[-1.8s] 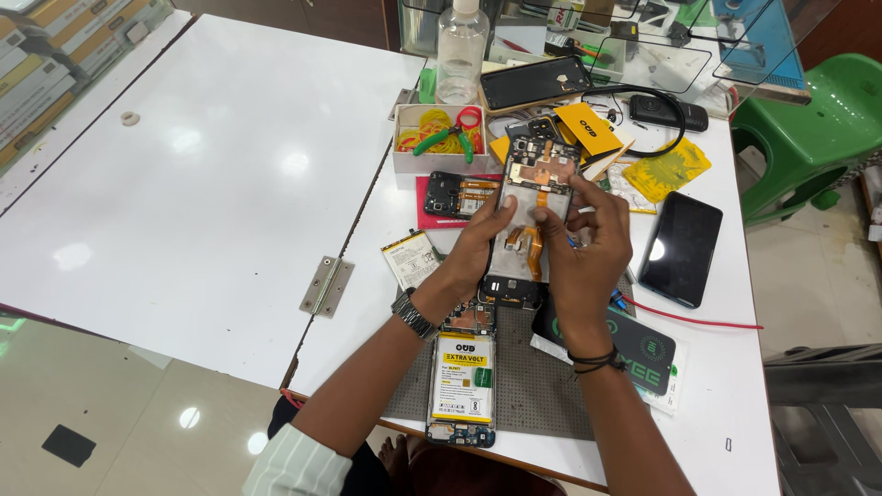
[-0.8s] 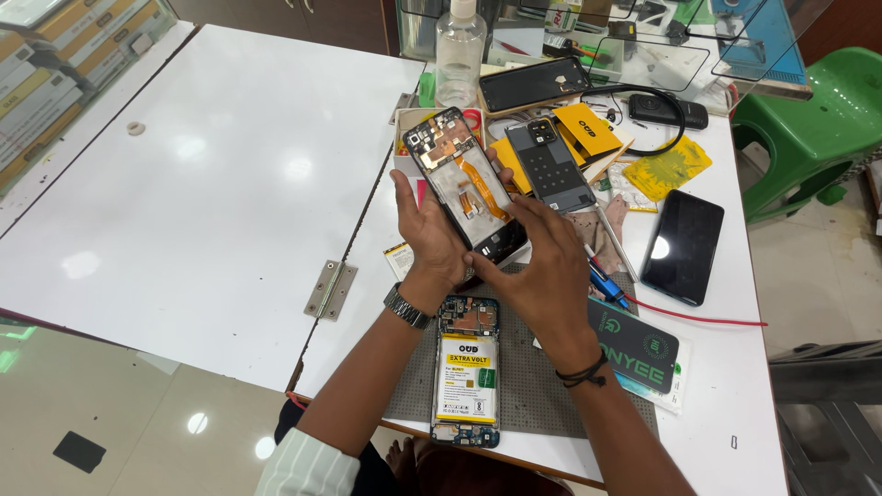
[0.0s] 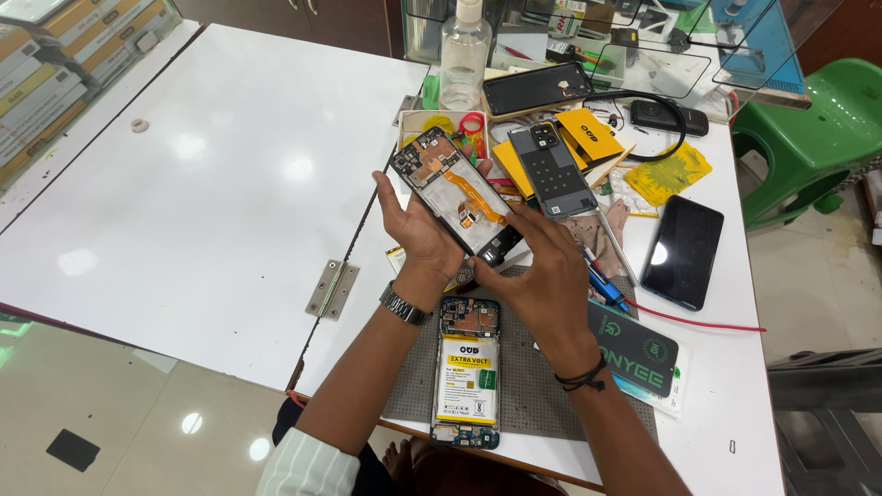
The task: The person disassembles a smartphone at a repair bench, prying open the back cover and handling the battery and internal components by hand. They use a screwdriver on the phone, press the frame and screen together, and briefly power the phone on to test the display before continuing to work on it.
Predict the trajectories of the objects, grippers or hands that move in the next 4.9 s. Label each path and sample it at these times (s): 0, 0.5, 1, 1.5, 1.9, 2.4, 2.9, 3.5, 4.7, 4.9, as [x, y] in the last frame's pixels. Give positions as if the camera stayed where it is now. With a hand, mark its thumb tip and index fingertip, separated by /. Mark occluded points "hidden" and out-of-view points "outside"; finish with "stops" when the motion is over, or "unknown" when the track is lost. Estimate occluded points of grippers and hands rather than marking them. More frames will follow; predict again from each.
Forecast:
opened smartphone with orange flex cables: [458, 198] [465, 193] [479, 211] [486, 223] [484, 203] [461, 207] [459, 202] [458, 198] [519, 226] [518, 228]
left hand: [372, 175]/[445, 141] [406, 163]/[472, 141] [441, 190]/[479, 171] [457, 203]/[466, 172] [437, 171]/[466, 136] [403, 151]/[436, 117] [398, 154]/[435, 121] [403, 154]/[436, 110] [525, 253]/[520, 209] [520, 246]/[518, 204]
right hand: [479, 265]/[511, 216] [475, 267]/[511, 223] [513, 244]/[521, 233] [508, 241]/[520, 237] [517, 237]/[520, 225] [492, 254]/[486, 228] [471, 281]/[499, 196] [490, 258]/[495, 226] [503, 249]/[518, 226] [505, 247]/[517, 223]

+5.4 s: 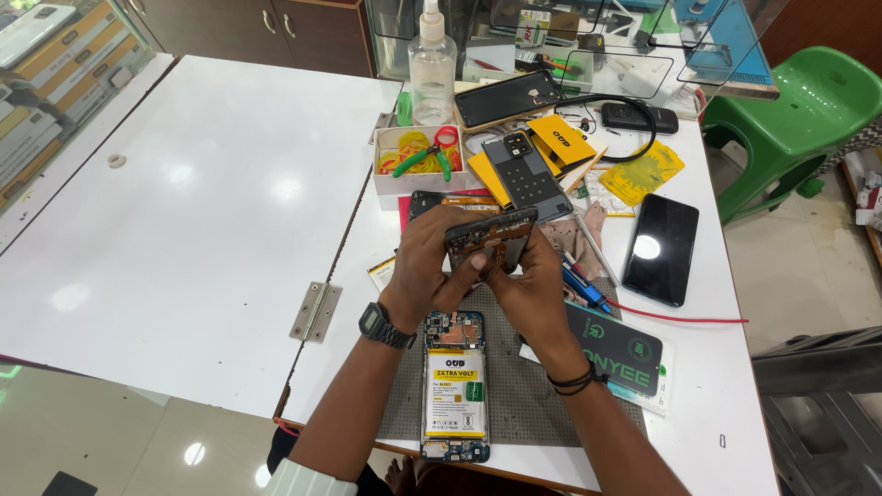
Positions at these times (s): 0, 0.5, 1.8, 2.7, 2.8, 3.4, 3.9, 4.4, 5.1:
left hand: [485, 252]/[485, 224] [488, 260]/[493, 232] [492, 263]/[491, 232] [486, 259]/[486, 241] [485, 259]/[485, 241] [486, 256]/[488, 245] [486, 250]/[486, 236] [488, 252]/[488, 232] [477, 225]/[486, 212]

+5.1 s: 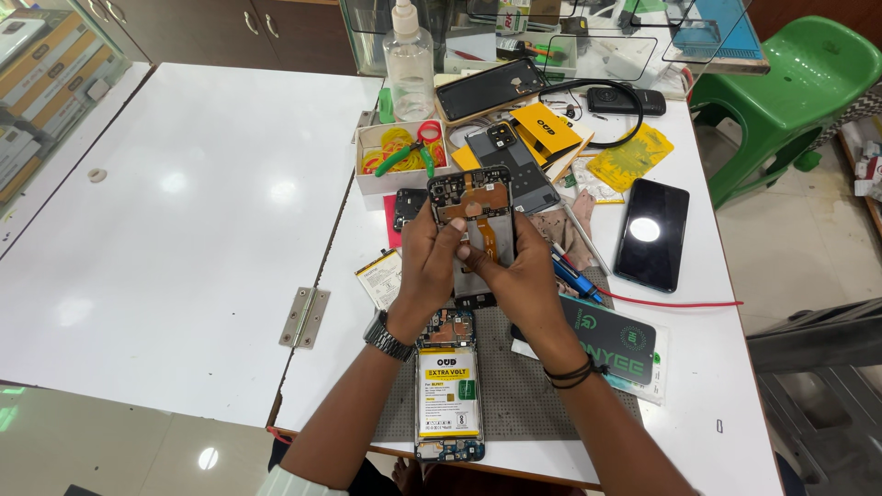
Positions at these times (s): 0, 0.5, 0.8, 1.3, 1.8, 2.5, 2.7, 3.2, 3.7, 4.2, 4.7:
opened smartphone with orange flex cables: [475, 234] [466, 229] [387, 192] [325, 187] [340, 168] [368, 178] [404, 184] [434, 198] [429, 199] [467, 213] [473, 216]
loose white and silver phone battery with yellow edge: [382, 278] [382, 278] [382, 278] [374, 293] [356, 296] [441, 217] [438, 228] [446, 216] [435, 214] [462, 227] [467, 230]
left hand: [459, 219]/[469, 205] [454, 216]/[455, 206] [353, 184]/[364, 172] [327, 180]/[292, 168] [342, 161]/[312, 146] [351, 169]/[348, 158] [393, 181]/[384, 163] [423, 190]/[426, 178] [430, 188]/[417, 169] [474, 226]/[455, 200] [476, 231]/[465, 208]
right hand: [460, 248]/[475, 221] [460, 249]/[474, 229] [509, 209]/[509, 200] [397, 330]/[404, 285] [368, 325]/[380, 266] [454, 249]/[470, 191] [446, 258]/[463, 200] [447, 251]/[466, 196] [465, 212]/[475, 178] [482, 214]/[488, 187] [483, 216]/[489, 194]

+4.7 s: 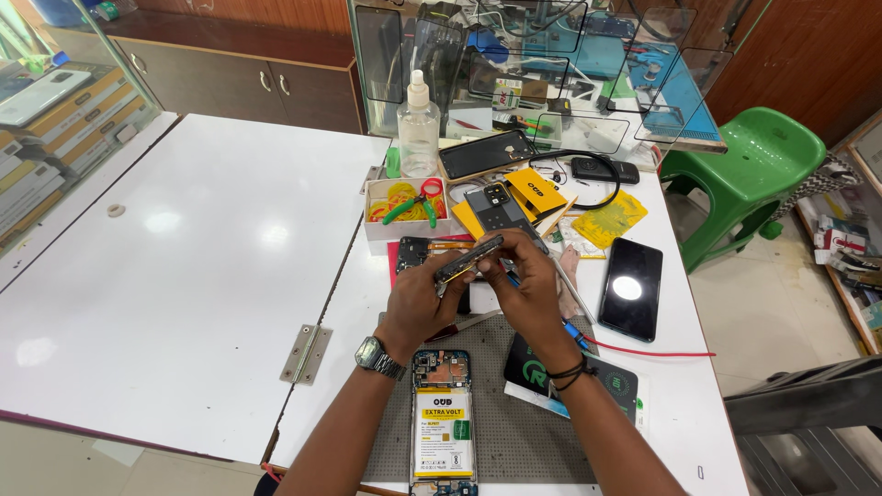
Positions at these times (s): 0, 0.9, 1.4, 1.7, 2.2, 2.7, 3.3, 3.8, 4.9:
opened smartphone with orange flex cables: [469, 263] [436, 247] [468, 262] [479, 273] [475, 277] [465, 278] [457, 283] [457, 287] [463, 287]
loose white and silver phone battery with yellow edge: [464, 274] [448, 260] [479, 263] [503, 274] [491, 274] [473, 274] hidden hidden hidden
left hand: [471, 276]/[461, 255] [425, 235]/[427, 224] [465, 280]/[399, 205] [478, 293]/[461, 272] [476, 294]/[446, 272] [469, 292]/[440, 270] [465, 298]/[440, 275] stops
right hand: [478, 263]/[484, 244] [441, 305]/[458, 238] [503, 313]/[479, 255] [537, 311]/[497, 263] [522, 311]/[485, 265] [486, 283]/[475, 273] [474, 288]/[468, 280] [474, 291]/[470, 284] [475, 290]/[473, 287]

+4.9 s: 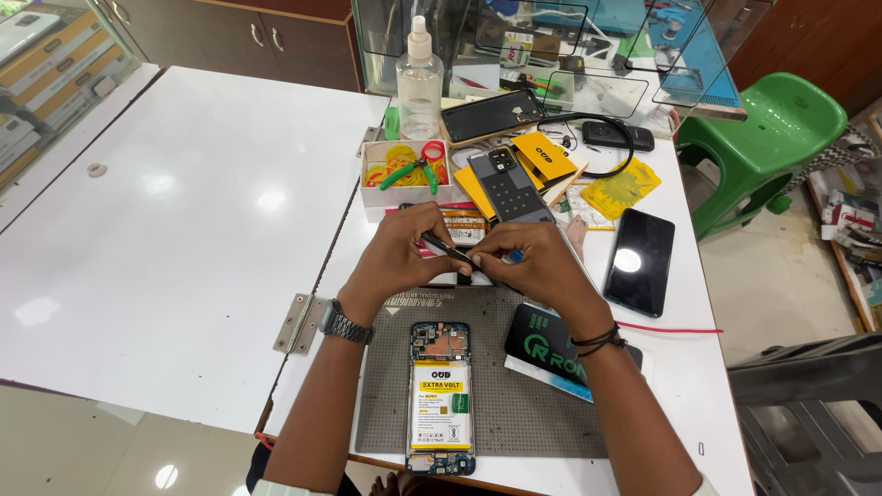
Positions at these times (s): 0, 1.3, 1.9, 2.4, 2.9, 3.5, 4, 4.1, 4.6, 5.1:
left hand: [469, 274]/[443, 244] [470, 272]/[443, 243] [468, 272]/[443, 243] [466, 272]/[441, 243] [465, 265]/[435, 237] [458, 240]/[428, 218] [431, 206]/[421, 189] [435, 203]/[419, 187] stops
right hand: [478, 261]/[475, 257] [478, 260]/[477, 252] [477, 259]/[474, 252] [477, 260]/[476, 252] [476, 253]/[468, 249] [477, 246]/[458, 233] [477, 243]/[460, 235] [478, 244]/[460, 235] [479, 239]/[462, 243] [478, 239]/[460, 244]

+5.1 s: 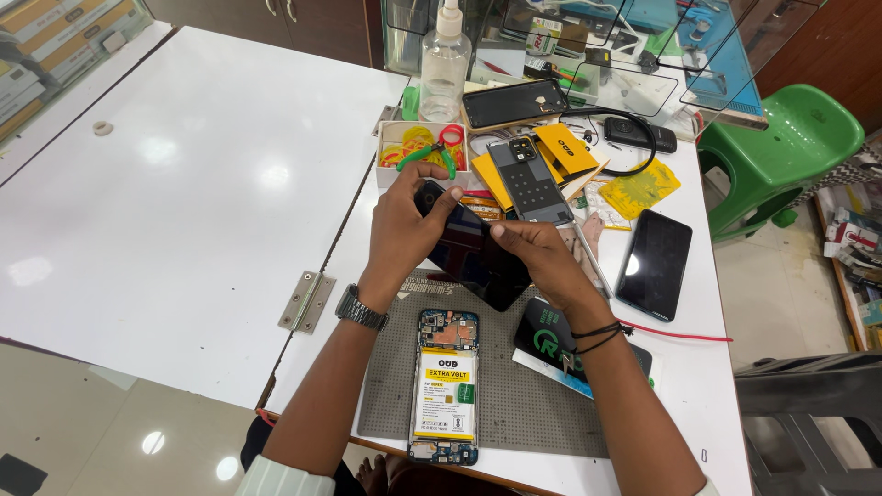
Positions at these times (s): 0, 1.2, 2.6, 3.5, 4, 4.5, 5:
opened smartphone with orange flex cables: [471, 248] [475, 242] [458, 240] [456, 238] [459, 230] [487, 205] [458, 222]
left hand: [461, 188]/[442, 178] [479, 225]/[452, 176] [394, 149]/[395, 146] [367, 157]/[388, 140] [385, 160]/[417, 159] [498, 210]/[468, 169] [441, 194]/[480, 177]
right hand: [497, 230]/[478, 234] [502, 226]/[483, 231] [493, 227]/[472, 230] [491, 228]/[471, 225] [500, 224]/[486, 219] [517, 210]/[520, 194] [481, 239]/[485, 222]

